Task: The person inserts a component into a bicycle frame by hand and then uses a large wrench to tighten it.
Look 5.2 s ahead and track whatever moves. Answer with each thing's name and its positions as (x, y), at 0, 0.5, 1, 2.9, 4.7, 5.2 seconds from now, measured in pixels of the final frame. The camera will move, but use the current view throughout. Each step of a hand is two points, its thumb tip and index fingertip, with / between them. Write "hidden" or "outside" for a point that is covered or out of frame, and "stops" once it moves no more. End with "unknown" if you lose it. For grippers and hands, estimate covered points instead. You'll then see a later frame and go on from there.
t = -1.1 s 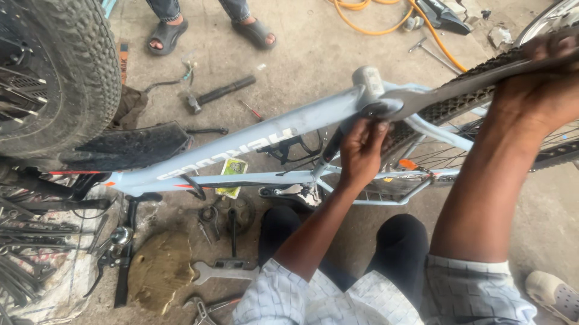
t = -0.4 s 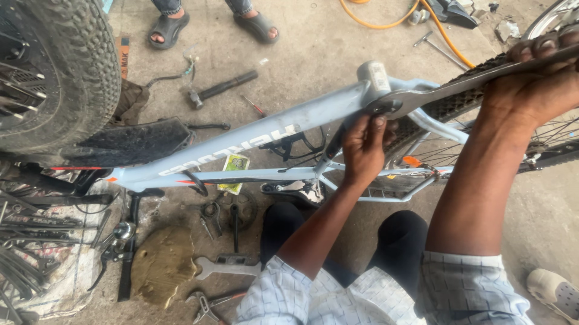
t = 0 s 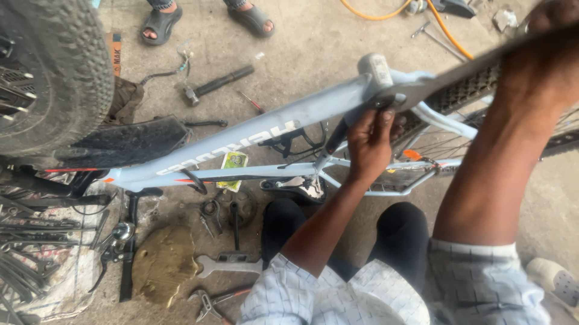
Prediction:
large double-ended steel wrench: (475, 66) (473, 64) (476, 59) hidden (301, 208) (302, 213)
left hand: (389, 113)/(397, 106) (389, 113)/(397, 106) (480, 78)/(458, 88) (395, 65)/(405, 58) (315, 113)/(305, 108) (252, 206)/(246, 199)
right hand: outside/(578, 32) outside/(573, 31) outside/(563, 24) unknown

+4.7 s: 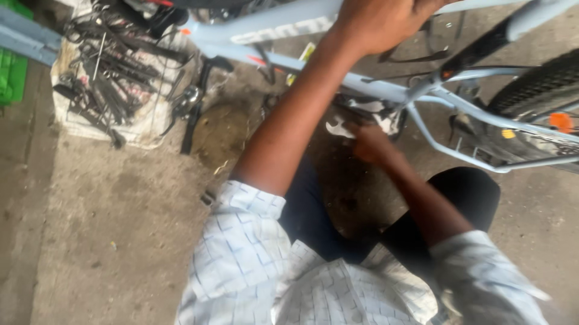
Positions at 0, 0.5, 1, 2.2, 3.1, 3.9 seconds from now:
left hand: (446, 5)/outside (310, 112)/(307, 102) (322, 66)/(319, 60) unknown
right hand: (349, 144)/(346, 129) (381, 161)/(379, 148) (404, 202)/(407, 181) outside unknown

